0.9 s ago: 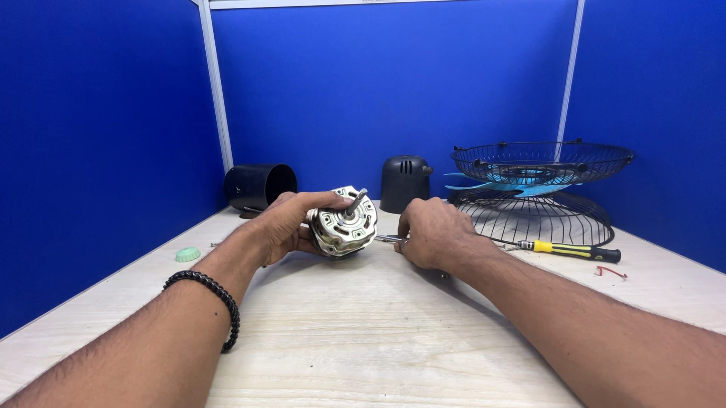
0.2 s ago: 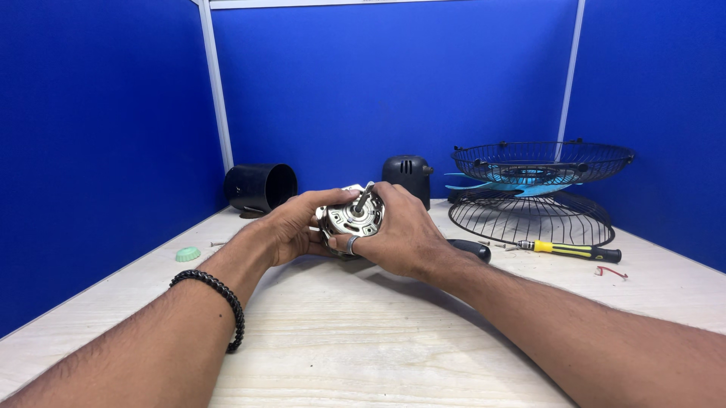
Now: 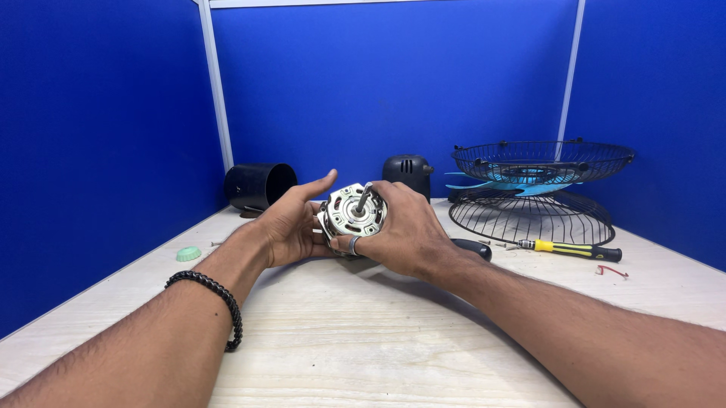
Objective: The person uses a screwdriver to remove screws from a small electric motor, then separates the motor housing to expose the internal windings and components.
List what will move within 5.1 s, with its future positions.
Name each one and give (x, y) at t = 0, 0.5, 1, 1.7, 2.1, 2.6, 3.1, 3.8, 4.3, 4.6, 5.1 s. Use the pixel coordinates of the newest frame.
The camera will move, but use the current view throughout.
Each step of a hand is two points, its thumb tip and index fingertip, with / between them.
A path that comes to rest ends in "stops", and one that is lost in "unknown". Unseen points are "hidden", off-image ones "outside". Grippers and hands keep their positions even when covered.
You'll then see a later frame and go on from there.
electric motor body with copper windings and shaft: (337, 232) (337, 233) (338, 232) (345, 219) (337, 219) (329, 214) (329, 210) (316, 203) (316, 206) (319, 209) (323, 213)
silver metal motor end cover: (355, 213) (358, 210) (360, 207) (366, 197) (361, 197) (361, 187) (369, 162) (381, 194) (378, 220) (388, 232) (394, 228)
left hand: (330, 173)/(351, 219) (326, 187)/(347, 212) (330, 196)/(342, 213) (331, 177)/(375, 197) (332, 186)/(371, 202) (323, 180)/(362, 198) (314, 183)/(348, 197) (291, 182)/(334, 189) (292, 185)/(335, 194) (296, 189)/(340, 199) (302, 193)/(345, 202)
right hand: (339, 249)/(372, 193) (338, 241)/(372, 201) (339, 233)/(374, 197) (342, 215)/(372, 200) (335, 224)/(369, 196) (332, 217)/(377, 164) (347, 182)/(377, 153) (392, 185)/(384, 185) (382, 228)/(387, 199) (380, 251)/(404, 204) (394, 244)/(403, 203)

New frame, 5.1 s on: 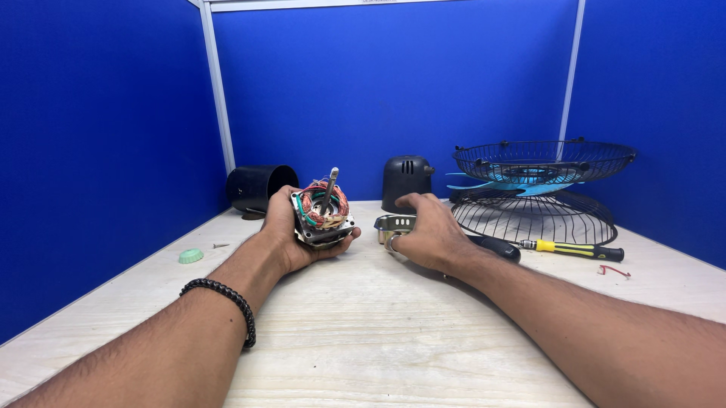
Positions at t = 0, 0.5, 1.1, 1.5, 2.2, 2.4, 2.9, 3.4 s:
silver metal motor end cover: (395, 230) (421, 225) hidden hidden hidden hidden hidden hidden
left hand: (303, 196)/(346, 204) (314, 191)/(351, 199) (315, 195)/(354, 200) (320, 193)/(353, 200) (318, 197)/(354, 201) (316, 198)/(352, 201) (322, 200)/(354, 205) (326, 195)/(353, 206)
right hand: (394, 246)/(403, 204) (319, 242)/(350, 189) (324, 240)/(345, 194) (327, 242)/(347, 189) (323, 252)/(340, 194) (325, 250)/(343, 196) (321, 246)/(342, 205) (325, 243)/(343, 195)

